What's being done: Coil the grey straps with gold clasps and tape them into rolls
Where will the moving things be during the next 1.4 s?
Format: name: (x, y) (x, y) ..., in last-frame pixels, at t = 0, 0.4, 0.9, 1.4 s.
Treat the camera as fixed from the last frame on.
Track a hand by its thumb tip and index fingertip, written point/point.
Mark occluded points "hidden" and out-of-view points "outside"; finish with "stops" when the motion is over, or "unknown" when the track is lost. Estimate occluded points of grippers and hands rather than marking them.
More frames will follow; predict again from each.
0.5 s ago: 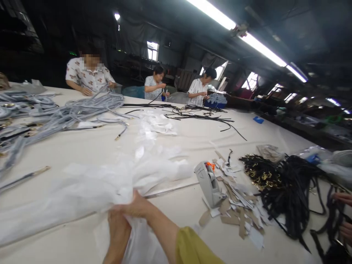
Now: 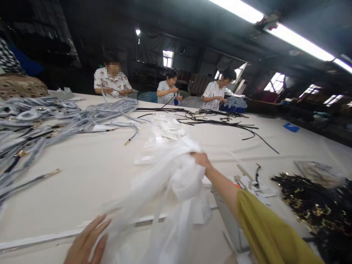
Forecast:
heap of translucent white wrapping sleeves: (176, 180) (208, 148) (202, 147) (202, 147)
right hand: (189, 149)/(189, 149) (211, 138)/(224, 132) outside outside

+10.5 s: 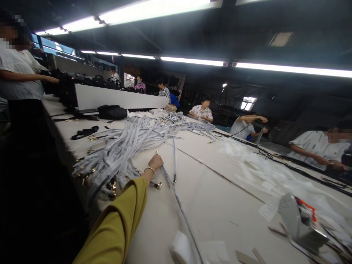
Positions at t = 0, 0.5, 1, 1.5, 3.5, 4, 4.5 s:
grey sleeved strap with gold clasps: (179, 205) (174, 205) outside outside outside outside hidden
left hand: (164, 161)/(162, 160) (159, 156)/(157, 156) outside/(258, 259) outside (346, 247)/(320, 254) (295, 180)/(284, 221) unknown

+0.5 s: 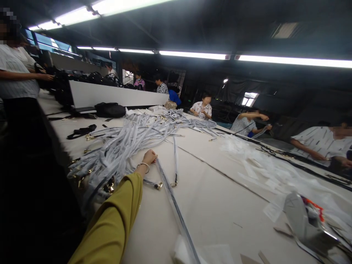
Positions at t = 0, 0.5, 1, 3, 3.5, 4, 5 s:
grey sleeved strap with gold clasps: (175, 205) outside outside hidden hidden hidden hidden
left hand: (160, 155)/(157, 155) outside outside unknown

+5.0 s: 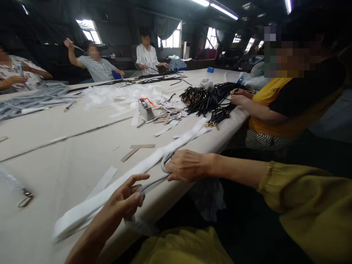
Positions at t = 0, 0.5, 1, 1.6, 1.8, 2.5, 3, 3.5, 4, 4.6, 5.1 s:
grey sleeved strap with gold clasps: (165, 165) (159, 162) (146, 153) (140, 190) (139, 198) (137, 193) (125, 221) (137, 209) (138, 197) (131, 206) (131, 201)
left hand: (143, 189)/(148, 179) (161, 175)/(167, 183) (142, 180)/(153, 183) (128, 194)/(130, 199) (121, 200)/(123, 217) (113, 230)/(110, 242) (106, 228)/(112, 232) (122, 221)/(127, 216) (126, 202)/(137, 189) (124, 218)/(120, 219) (131, 217)/(136, 202)
right hand: (168, 182)/(171, 172) (162, 150)/(145, 158) (139, 161)/(134, 157) (135, 191)/(149, 201) (132, 188)/(150, 207) (136, 212)/(150, 194) (113, 221)/(130, 243) (137, 177)/(139, 207) (139, 169)/(133, 191) (133, 174)/(135, 192) (144, 209)/(139, 203)

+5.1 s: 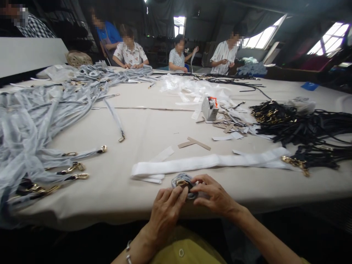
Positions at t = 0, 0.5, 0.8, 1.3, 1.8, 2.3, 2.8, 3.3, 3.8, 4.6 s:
grey sleeved strap with gold clasps: (184, 185) (183, 181) (184, 177) (179, 175) (184, 173) (182, 166) (182, 168) (178, 171) (174, 174) (174, 173)
brown cardboard strip: (186, 144) (186, 144) (186, 144) (186, 144) (183, 144) (194, 142) (177, 171) (166, 167) (163, 176) (172, 179)
left hand: (182, 199)/(189, 189) (176, 199)/(185, 189) (178, 187)/(185, 180) (176, 185)/(182, 178) (177, 182)/(184, 176) (176, 174)/(180, 176) (178, 171)/(177, 162) unknown
right hand: (193, 201)/(189, 192) (187, 190)/(190, 191) (192, 176)/(191, 178) (175, 161)/(174, 151) (185, 144)/(187, 143) (197, 147)/(196, 147) (183, 169)/(178, 170) (145, 178)/(150, 162) (173, 182)/(170, 174) (177, 179)/(174, 178)

